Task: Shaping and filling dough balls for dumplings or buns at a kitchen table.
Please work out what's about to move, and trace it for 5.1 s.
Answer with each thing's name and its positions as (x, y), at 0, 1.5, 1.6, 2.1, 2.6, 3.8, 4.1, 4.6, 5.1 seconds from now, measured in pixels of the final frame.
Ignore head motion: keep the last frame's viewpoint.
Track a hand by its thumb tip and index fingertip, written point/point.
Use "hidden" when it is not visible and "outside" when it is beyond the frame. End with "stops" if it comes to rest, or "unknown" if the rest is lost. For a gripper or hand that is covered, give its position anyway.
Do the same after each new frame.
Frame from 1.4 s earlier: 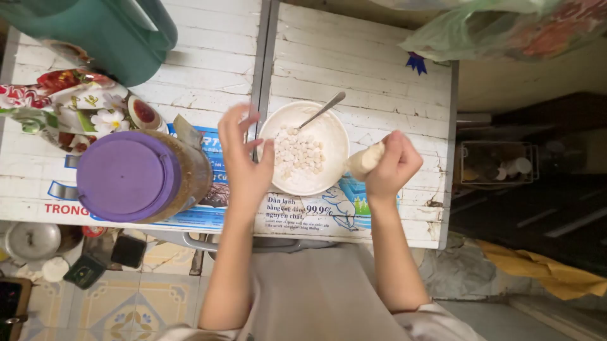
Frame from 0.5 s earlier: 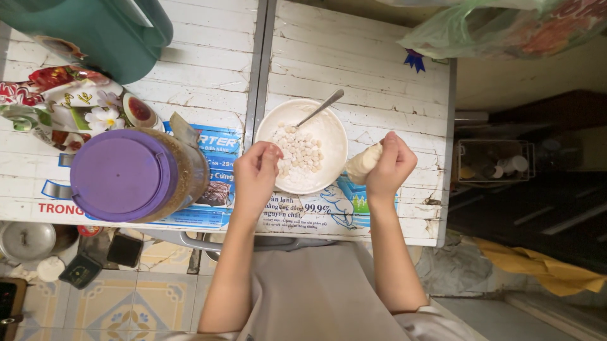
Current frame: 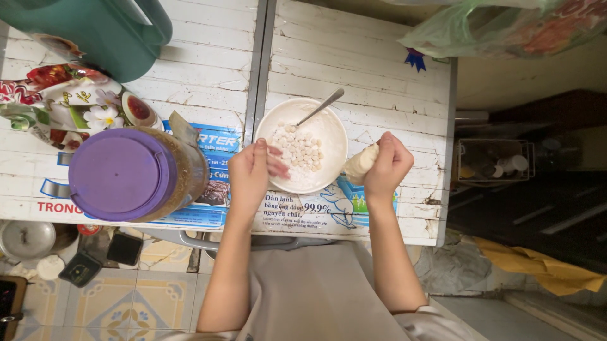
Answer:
large lump of white dough: (361, 163) (358, 166) (352, 165) (296, 140) (306, 167) (328, 195) (324, 184) (278, 171) (272, 168)
left hand: (266, 145)/(279, 149) (287, 138)/(293, 122) (299, 145)/(326, 134) (300, 154)/(282, 130) (263, 167)/(297, 147) (298, 171)/(299, 112) (285, 162)/(336, 160) (240, 141)/(264, 155) (233, 140)/(257, 153)
right hand: (387, 135)/(378, 156) (398, 134)/(367, 151) (412, 153)/(360, 149) (380, 160)/(376, 108) (340, 152)/(324, 163) (428, 166)/(357, 97) (359, 117)/(390, 78) (290, 195)/(301, 164) (294, 181)/(297, 176)

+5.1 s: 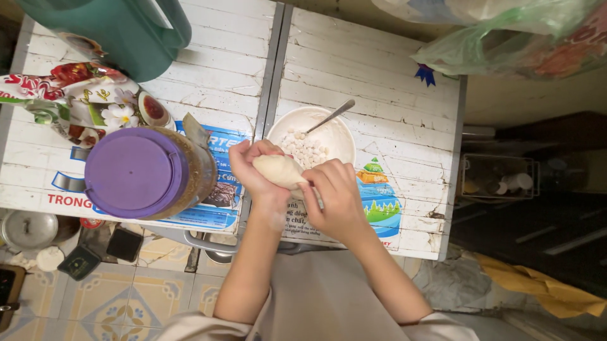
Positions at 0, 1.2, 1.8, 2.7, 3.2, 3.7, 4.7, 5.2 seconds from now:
large lump of white dough: (280, 170) (302, 145) (304, 151) (260, 135) (248, 124) (240, 127) (292, 163) (297, 163)
left hand: (243, 142)/(266, 156) (240, 137)/(291, 123) (289, 150)/(308, 137) (287, 155)/(246, 132) (245, 165)/(229, 121) (238, 150)/(228, 116) (262, 143)/(289, 151) (264, 138)/(290, 148)
right hand: (301, 184)/(305, 179) (302, 198)/(293, 187) (281, 169)/(301, 127) (419, 195)/(333, 122) (392, 184)/(305, 135) (400, 153)/(357, 104) (311, 170)/(315, 160) (320, 184)/(323, 182)

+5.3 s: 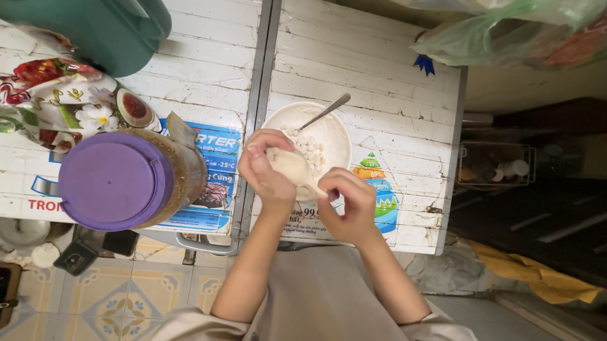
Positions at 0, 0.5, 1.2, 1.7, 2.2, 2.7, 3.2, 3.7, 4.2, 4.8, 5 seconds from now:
large lump of white dough: (291, 168) (283, 142) (276, 134) (271, 128) (273, 141) (251, 133) (269, 158) (285, 158) (252, 160) (243, 159) (244, 160)
left hand: (252, 145)/(285, 151) (210, 153)/(263, 124) (271, 149)/(309, 132) (222, 150)/(254, 109) (288, 152)/(256, 132) (252, 144)/(234, 131) (221, 144)/(256, 140) (251, 134)/(273, 147) (212, 141)/(240, 148) (200, 139)/(228, 149) (203, 140)/(230, 148)
right hand: (322, 193)/(325, 194) (282, 252)/(286, 172) (284, 165)/(309, 144) (330, 165)/(324, 128) (388, 184)/(323, 112) (367, 168)/(321, 106) (297, 174)/(298, 142) (307, 169)/(303, 143) (311, 142)/(316, 129) (295, 158)/(298, 138) (283, 175)/(298, 136)

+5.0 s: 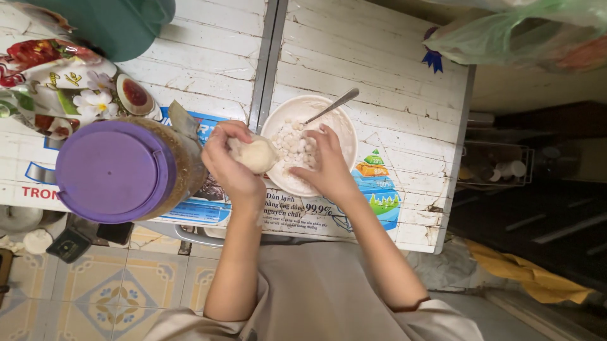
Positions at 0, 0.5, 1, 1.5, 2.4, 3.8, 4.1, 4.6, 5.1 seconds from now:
large lump of white dough: (255, 154) (253, 154) (250, 152) (256, 157) (298, 168) (310, 170) (314, 160) (318, 148) (364, 176)
left hand: (214, 132)/(240, 141) (215, 131)/(238, 144) (213, 129)/(237, 143) (221, 130)/(243, 145) (272, 132)/(285, 149) (276, 131)/(318, 138) (266, 126)/(310, 117) (268, 131)/(303, 129) (315, 154)/(331, 145)
right hand: (290, 171)/(307, 132) (317, 143)/(319, 135) (315, 140)/(317, 151) (302, 143)/(308, 134) (321, 159)/(321, 160) (347, 157)/(361, 148) (359, 157)/(378, 140) (309, 190)/(347, 163) (307, 163)/(341, 134)

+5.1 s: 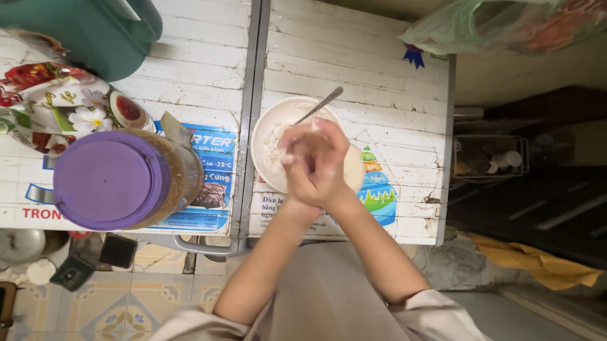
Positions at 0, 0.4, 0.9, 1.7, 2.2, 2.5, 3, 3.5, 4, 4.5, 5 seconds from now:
large lump of white dough: (352, 168) (327, 158) (277, 137) (312, 141) (267, 128) (272, 128) (289, 177) (297, 174) (266, 145) (330, 136) (327, 148)
left hand: (301, 150)/(318, 140) (257, 135)/(306, 126) (222, 197)/(248, 141) (248, 146)/(306, 114) (227, 208)/(243, 139) (247, 184)/(253, 135) (243, 139)/(273, 156) (260, 142)/(279, 158) (202, 136)/(244, 124) (272, 131)/(303, 131) (261, 139)/(298, 138)
right hand: (291, 156)/(319, 124) (338, 132)/(322, 100) (409, 179)/(369, 113) (355, 137)/(358, 122) (336, 141)/(344, 120) (455, 179)/(412, 99) (313, 185)/(312, 160) (323, 149)/(326, 139) (325, 159)/(387, 117) (301, 160)/(313, 151) (267, 204)/(282, 129)

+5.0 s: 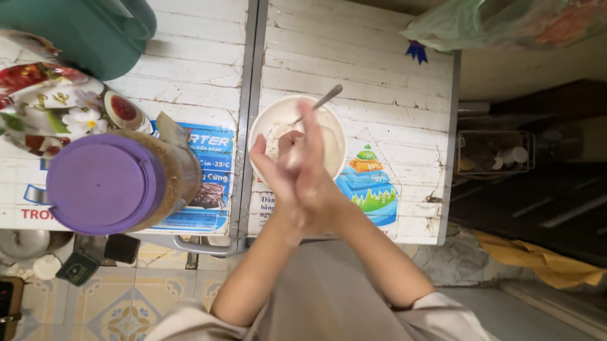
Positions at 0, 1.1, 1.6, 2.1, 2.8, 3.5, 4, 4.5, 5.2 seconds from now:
large lump of white dough: (327, 148) (276, 144) (263, 156) (289, 174) (292, 174) (307, 135) (307, 137) (361, 168) (252, 133)
left hand: (260, 138)/(298, 137) (262, 166)/(260, 166) (194, 167)/(239, 149) (255, 156)/(275, 163) (245, 171)/(282, 166) (236, 124)/(282, 118) (244, 125)/(286, 119) (299, 142)/(333, 128) (251, 231)/(238, 152)
right hand: (267, 206)/(281, 130) (338, 150)/(335, 118) (344, 158)/(347, 109) (307, 162)/(310, 154) (314, 138)/(316, 135) (304, 194)/(308, 158) (322, 181)/(301, 185) (294, 146)/(332, 120) (328, 144)/(311, 125)

